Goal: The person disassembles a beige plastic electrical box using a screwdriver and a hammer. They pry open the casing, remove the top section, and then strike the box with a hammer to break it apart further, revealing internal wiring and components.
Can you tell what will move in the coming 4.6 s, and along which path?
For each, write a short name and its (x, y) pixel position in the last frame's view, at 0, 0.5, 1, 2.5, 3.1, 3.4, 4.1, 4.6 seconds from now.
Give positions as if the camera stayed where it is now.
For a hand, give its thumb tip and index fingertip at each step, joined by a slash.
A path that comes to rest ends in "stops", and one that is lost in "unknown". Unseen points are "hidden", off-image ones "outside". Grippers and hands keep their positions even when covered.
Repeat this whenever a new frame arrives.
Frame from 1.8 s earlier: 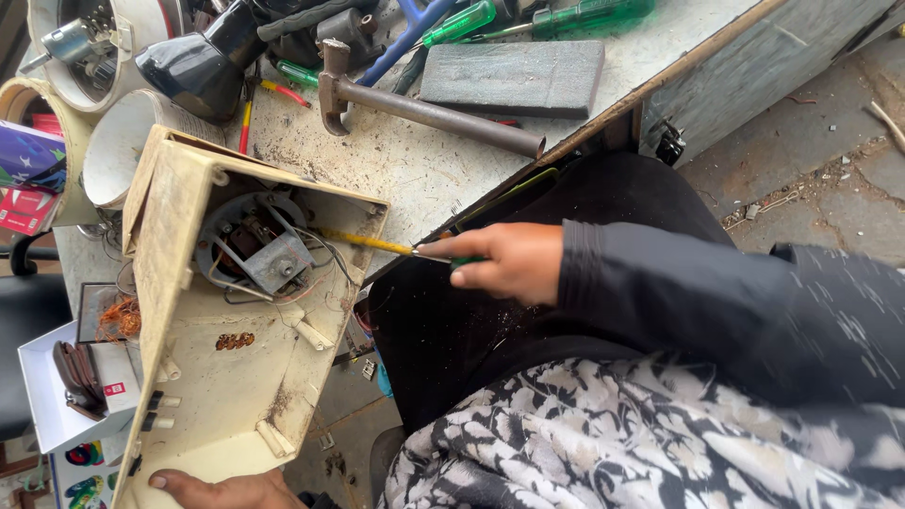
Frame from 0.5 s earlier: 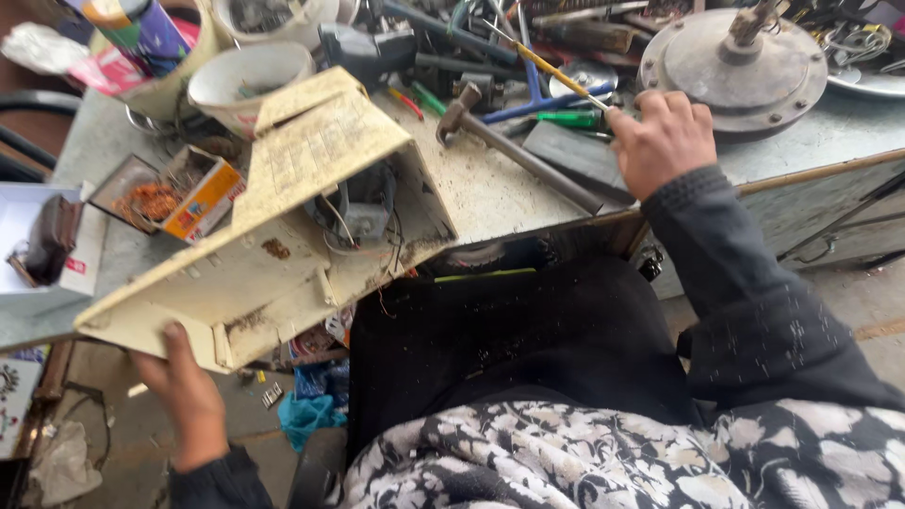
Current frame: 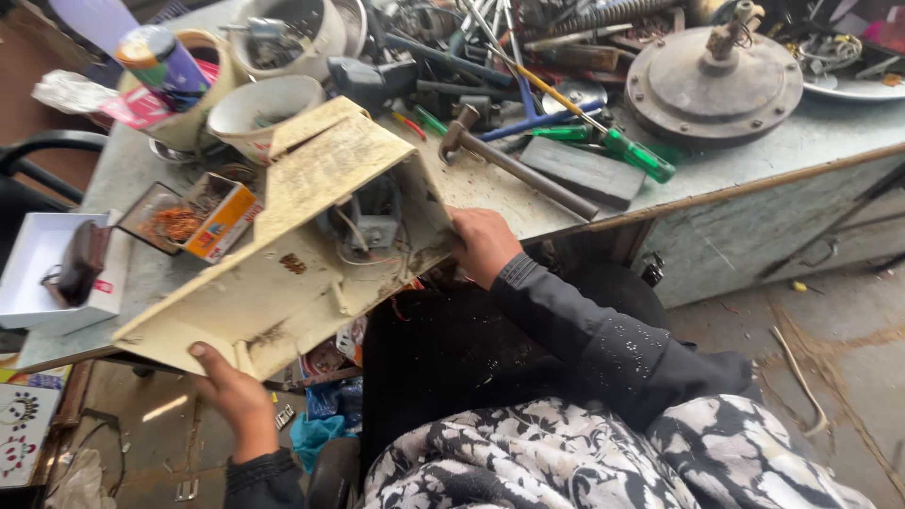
beige plastic electrical box: (304, 247) (265, 249) (236, 156) (254, 152) (253, 155) (249, 156) (216, 167) (207, 194)
metal claw hammer: (509, 164) (509, 164) hidden (531, 177) (542, 165) (524, 177) (503, 188) (652, 99)
left hand: (194, 348)/(193, 333) (176, 358)/(169, 337) (141, 247)/(63, 208) (148, 262)/(154, 287) (129, 269)/(145, 293) (130, 270)/(147, 292) (130, 265)/(143, 299) (148, 350)/(160, 368)
right hand: (447, 240)/(439, 211) (452, 196)/(465, 199) (399, 70)/(432, 88) (550, 190)/(541, 175) (558, 206)/(558, 161) (498, 189)/(508, 145) (513, 248)/(523, 190) (598, 182)/(657, 93)

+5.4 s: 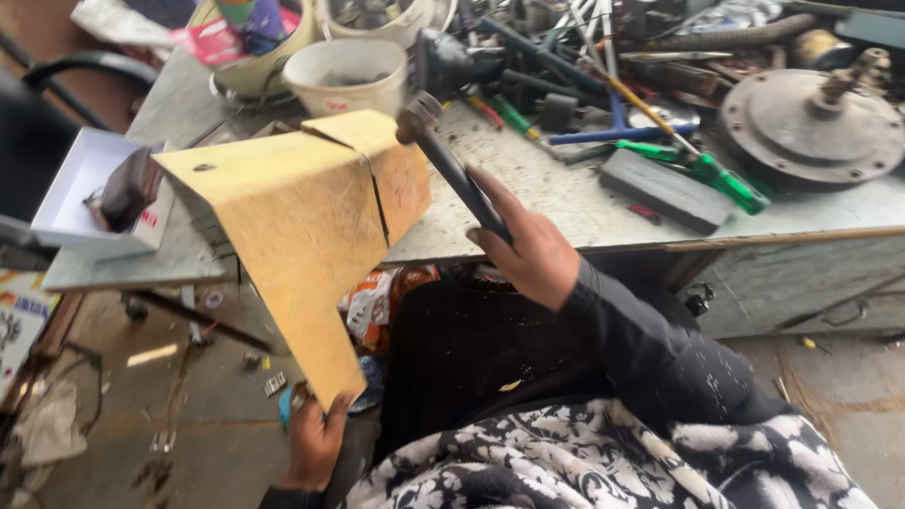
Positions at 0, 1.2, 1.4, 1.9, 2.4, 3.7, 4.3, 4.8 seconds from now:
beige plastic electrical box: (304, 226) (319, 226) (313, 244) (306, 242) (296, 240) (337, 247) (349, 234) (365, 230)
metal claw hammer: (452, 173) (459, 178) (530, 95) (483, 130) (492, 117) (542, 182) (449, 220) (649, 90)
left hand: (348, 395)/(346, 390) (372, 355)/(367, 364) (368, 360)/(362, 363) (364, 360)/(355, 364) (357, 358)/(352, 357) (400, 377)/(393, 372) (416, 361)/(401, 365) (428, 354)/(411, 326)
right hand: (473, 238)/(475, 166) (492, 236)/(482, 183) (562, 205)/(567, 124) (513, 217)/(515, 160) (561, 177)/(544, 192) (554, 279)/(572, 206) (511, 287)/(479, 229) (638, 238)/(657, 146)

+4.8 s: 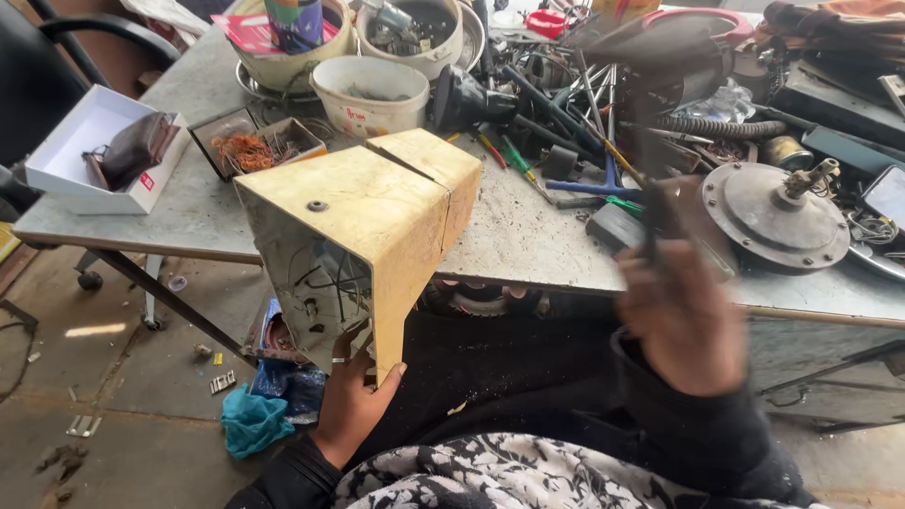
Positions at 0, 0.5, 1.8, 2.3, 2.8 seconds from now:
beige plastic electrical box: (361, 233) (362, 233) (331, 228) stops
metal claw hammer: (653, 148) (747, 141) (503, 224) (511, 184) (528, 145)
left hand: (399, 367)/(387, 336) (393, 375)/(389, 365) (386, 366)/(378, 363) (379, 362)/(372, 359) (376, 364)/(369, 359)
right hand: (625, 280)/(653, 199) (659, 223)/(627, 196) (529, 284)/(542, 226) (536, 271)/(545, 205) (547, 244)/(560, 180)

